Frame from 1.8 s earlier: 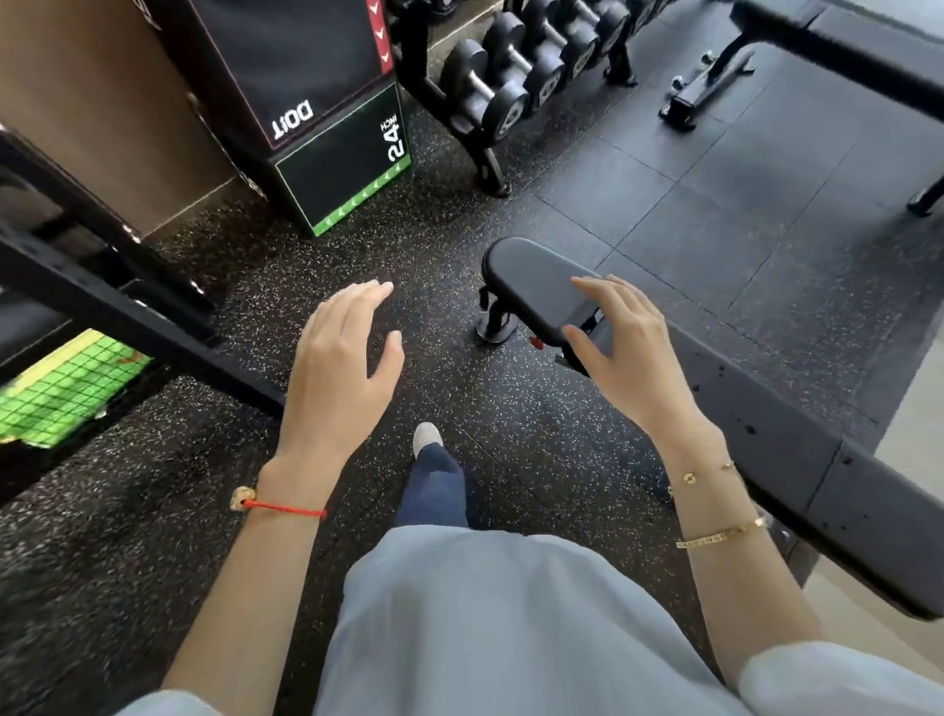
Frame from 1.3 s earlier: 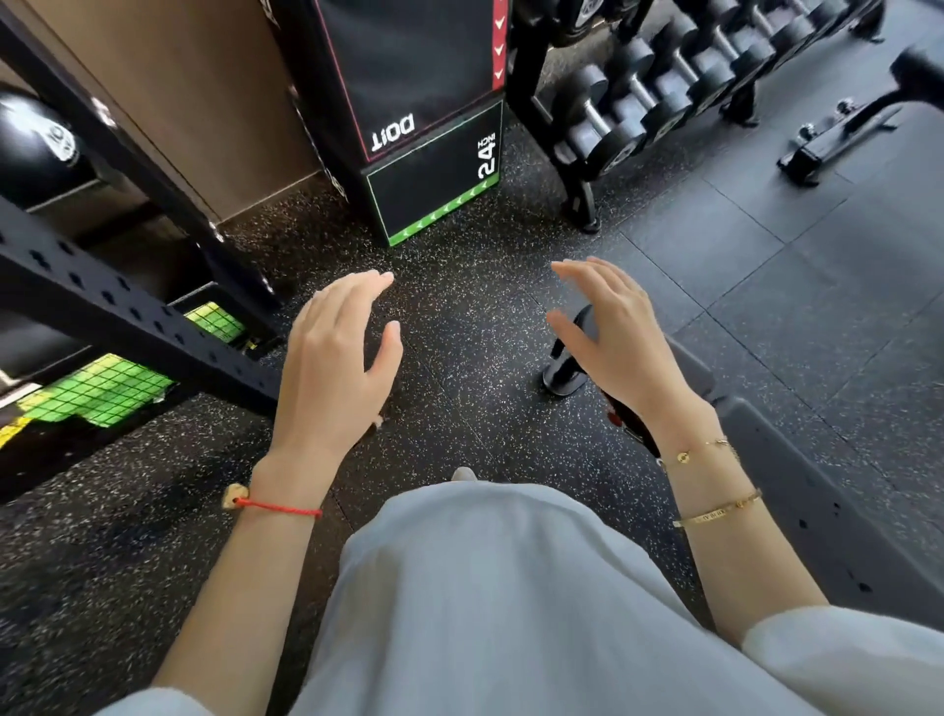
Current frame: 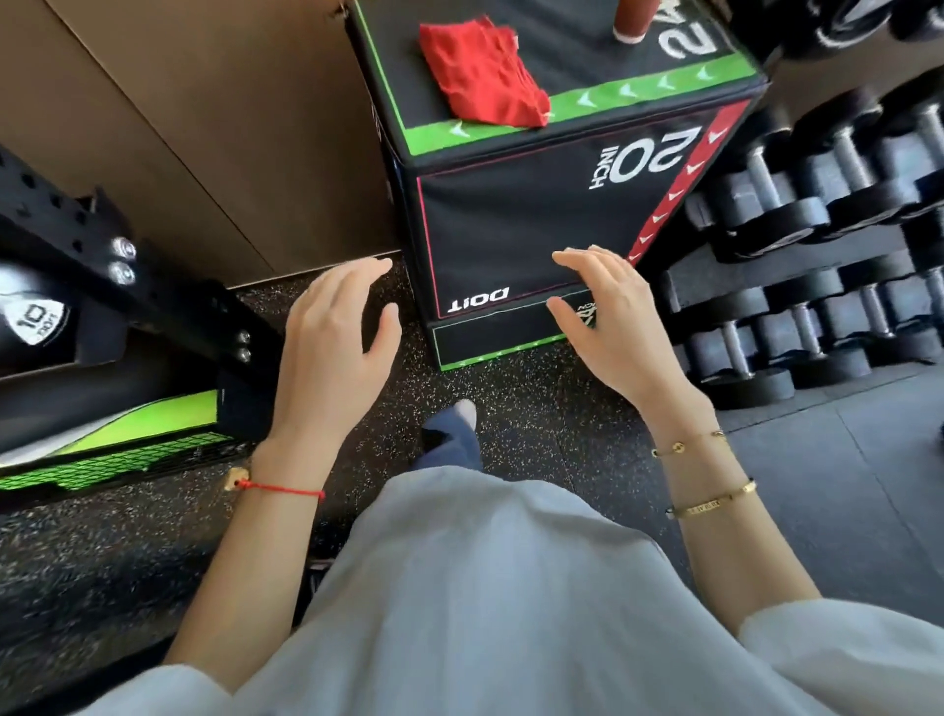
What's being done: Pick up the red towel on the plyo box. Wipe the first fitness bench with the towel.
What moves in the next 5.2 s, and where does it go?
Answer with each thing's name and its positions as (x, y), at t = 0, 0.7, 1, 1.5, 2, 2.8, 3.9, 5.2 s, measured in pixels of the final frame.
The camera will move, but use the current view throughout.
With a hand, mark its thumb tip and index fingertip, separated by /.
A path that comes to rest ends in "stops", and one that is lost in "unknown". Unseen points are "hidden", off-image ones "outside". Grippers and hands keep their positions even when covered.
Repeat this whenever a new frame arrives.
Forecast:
red towel: (481, 72) (481, 72) (481, 72) (476, 80) (484, 75) (540, 120) (533, 651) outside
left hand: (385, 304)/(384, 263) (418, 90)/(417, 62) (430, 96)/(427, 77) (433, 110)/(426, 92) (434, 110)/(427, 93) (455, 110)/(473, 98) (525, 497)/(555, 509) outside
right hand: (557, 300)/(560, 259) (531, 83)/(537, 59) (510, 68)/(526, 44) (480, 70)/(498, 48) (500, 59)/(502, 33) (543, 111)/(573, 92) (527, 660)/(587, 705) outside

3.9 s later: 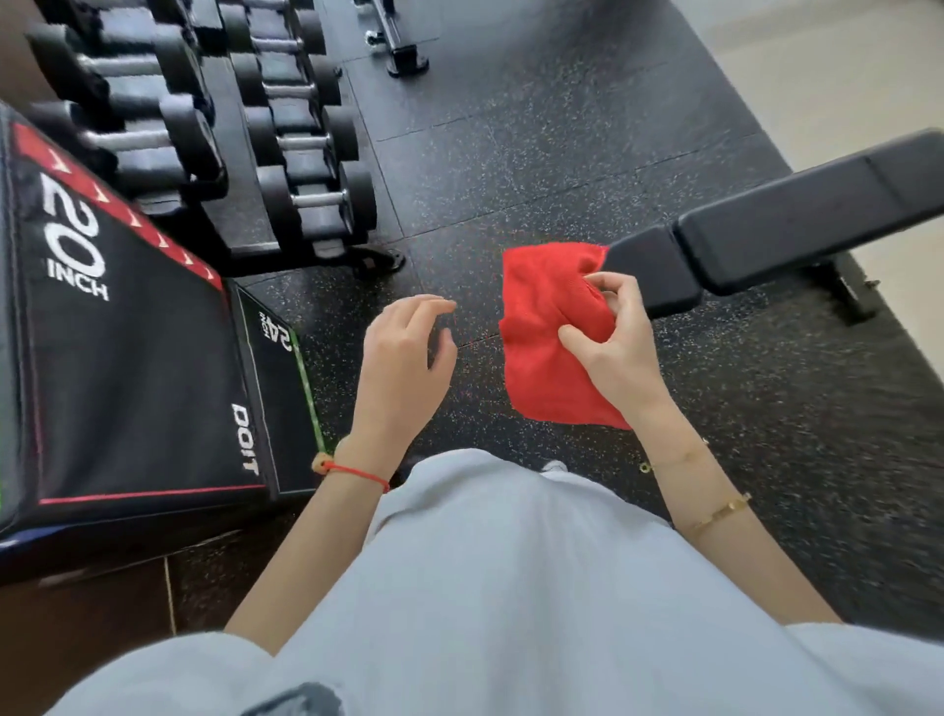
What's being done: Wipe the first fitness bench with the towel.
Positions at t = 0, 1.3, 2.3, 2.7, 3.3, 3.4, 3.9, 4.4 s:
red towel: (558, 332) (763, 215) (662, 266) (659, 273) (662, 274) (654, 267) (654, 259) (637, 266)
left hand: (441, 334)/(450, 310) (675, 193)/(679, 179) (618, 278)/(615, 265) (602, 286)/(601, 272) (596, 290)/(594, 278) (596, 290)/(594, 278) (596, 290)/(593, 279) (590, 292)/(586, 281)
right hand: (563, 333)/(583, 288) (772, 209)/(787, 178) (670, 265)/(669, 245) (662, 267)/(665, 240) (647, 280)/(644, 256) (635, 269)/(631, 247) (638, 256)/(635, 235) (619, 264)/(614, 244)

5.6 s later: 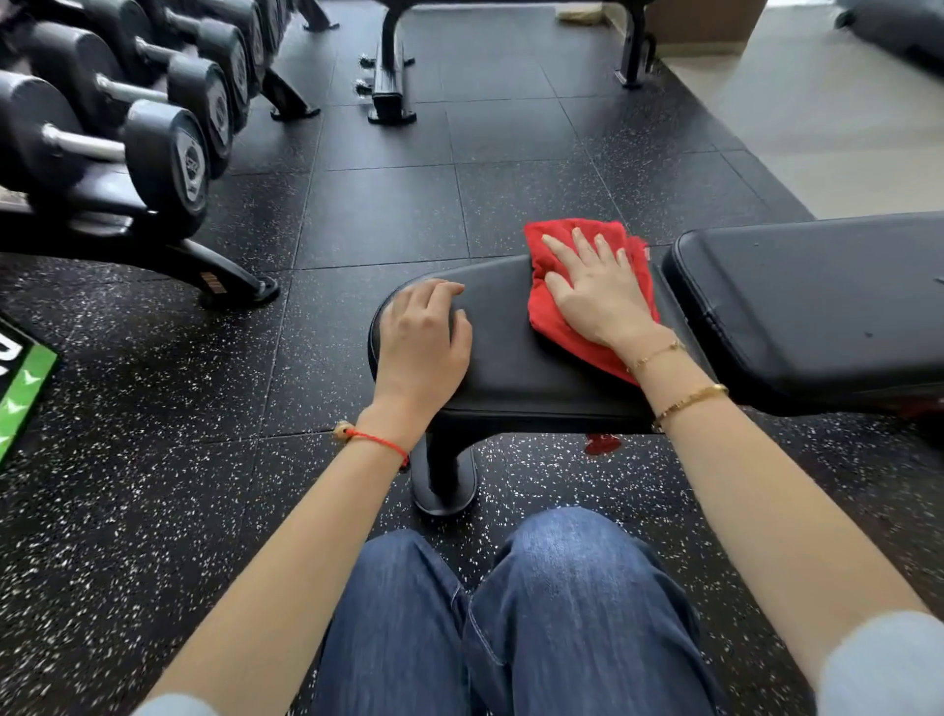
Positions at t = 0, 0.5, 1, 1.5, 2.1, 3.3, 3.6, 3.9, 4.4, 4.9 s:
red towel: (588, 295) (607, 287) (623, 323) (619, 348) (615, 349) (560, 330) (457, 319) (539, 348) (599, 307) (608, 314)
left hand: (457, 314)/(457, 292) (458, 324)/(458, 299) (457, 326)/(459, 299) (457, 327)/(457, 299) (457, 326)/(457, 298) (443, 319)/(443, 289) (380, 315)/(385, 287) (427, 309)/(429, 279) (526, 310)/(525, 289) (519, 318)/(518, 296)
right hand: (553, 274)/(553, 235) (575, 260)/(573, 224) (592, 311)/(581, 266) (590, 346)/(572, 297) (589, 349)/(569, 301) (536, 326)/(514, 281) (418, 311)/(399, 268) (508, 348)/(487, 299) (561, 290)/(558, 248) (574, 320)/(559, 271)

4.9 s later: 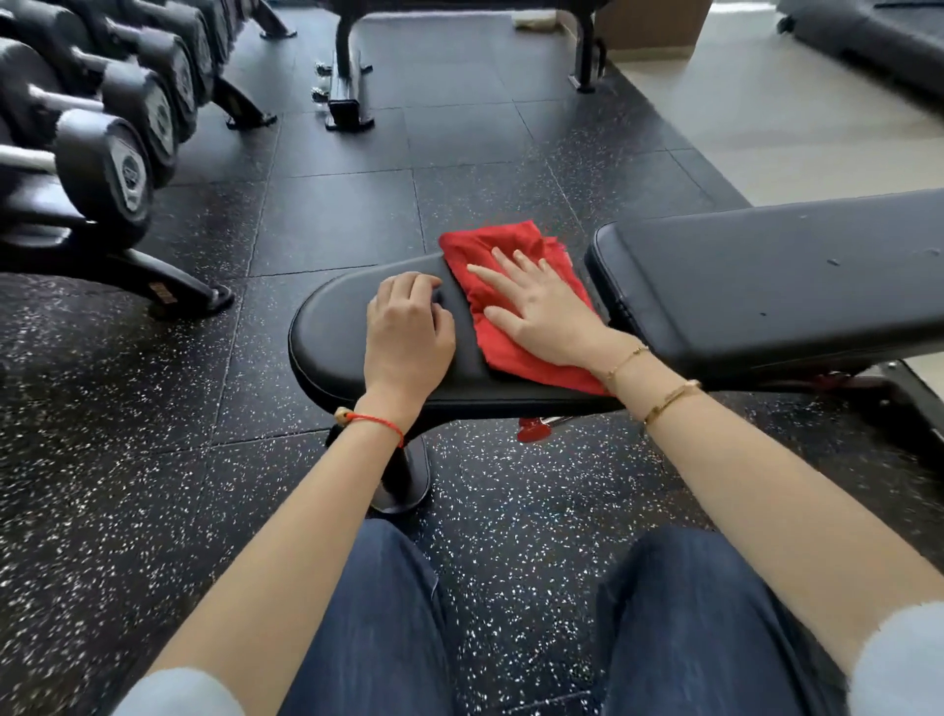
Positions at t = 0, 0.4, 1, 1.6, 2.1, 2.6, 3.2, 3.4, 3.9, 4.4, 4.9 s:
red towel: (522, 303) (530, 288) (524, 279) (642, 263) (703, 281) (734, 294) (743, 269) (686, 262) (737, 260) (757, 277) (738, 305)
left hand: (435, 309)/(435, 288) (443, 310)/(433, 286) (445, 315)/(440, 291) (511, 280)/(495, 260) (595, 289)/(586, 268) (590, 296)/(581, 275) stops
right hand: (489, 309)/(475, 263) (496, 277)/(473, 243) (500, 270)/(477, 236) (645, 244)/(616, 203) (675, 279)/(655, 240) (704, 288)/(684, 250) (711, 257)/(696, 220) (654, 251)/(640, 216) (705, 247)/(698, 212) (723, 264)/(709, 227) (707, 302)/(684, 261)

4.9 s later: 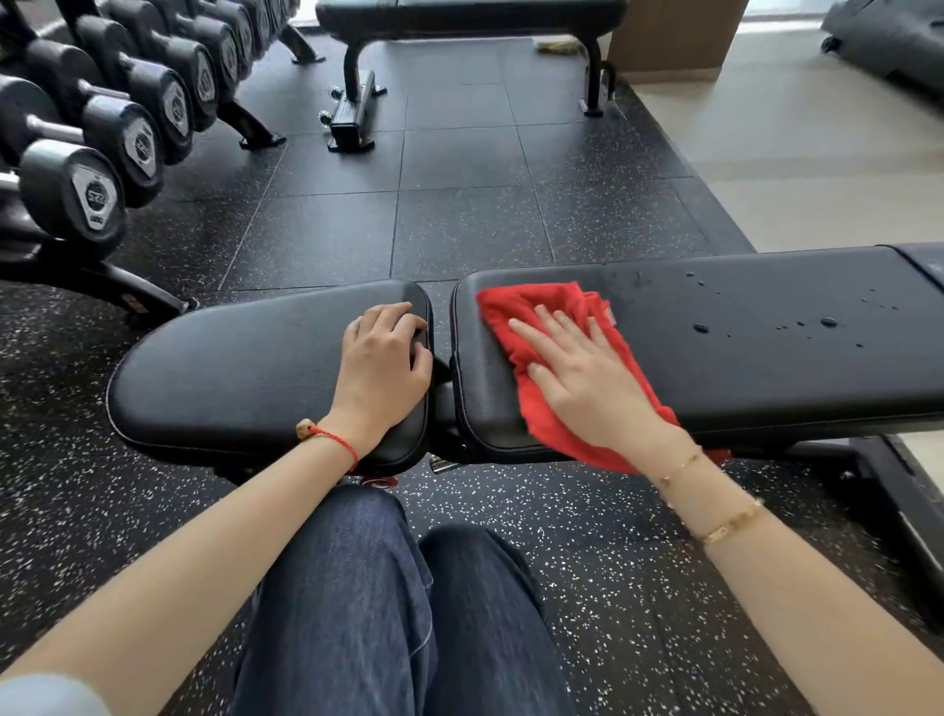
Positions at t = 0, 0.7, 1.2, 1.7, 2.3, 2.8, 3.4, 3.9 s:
red towel: (569, 369) (573, 358) (534, 367) (562, 334) (642, 316) (708, 304) (710, 313) (739, 337)
left hand: (415, 348)/(419, 331) (412, 352)/(419, 331) (413, 352)/(417, 329) (419, 350)/(420, 322) (558, 344)/(549, 318) stops
right hand: (535, 364)/(517, 318) (541, 353)/(523, 308) (501, 364)/(484, 320) (523, 321)/(523, 281) (609, 293)/(612, 259) (674, 290)/(665, 254) (676, 305)/(661, 266) (701, 327)/(685, 284)

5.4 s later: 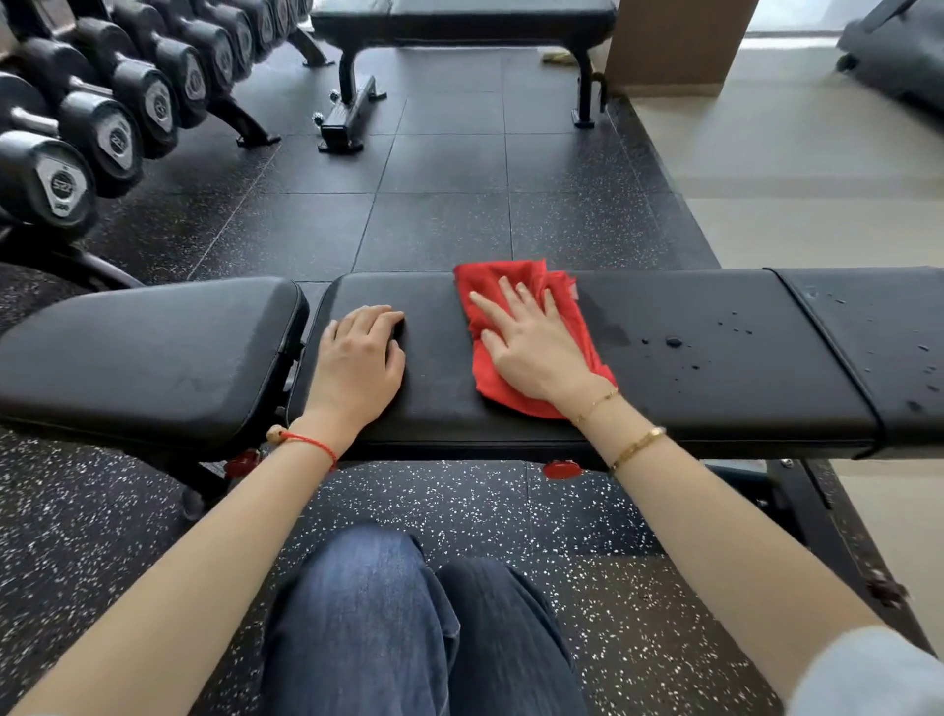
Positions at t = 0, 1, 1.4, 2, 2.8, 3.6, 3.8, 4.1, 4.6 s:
red towel: (525, 335) (720, 360) (660, 388) (601, 349) (698, 392) (714, 314) (600, 325) (688, 324) (624, 339)
left hand: (391, 344)/(395, 319) (519, 359)/(514, 325) stops
right hand: (485, 330)/(475, 288) (683, 342)/(677, 301) (624, 382)/(608, 336) (566, 345)/(550, 303) (662, 378)/(650, 332) (680, 291)/(680, 261) (566, 316)/(556, 277) (658, 306)/(651, 272) (596, 326)/(580, 287)

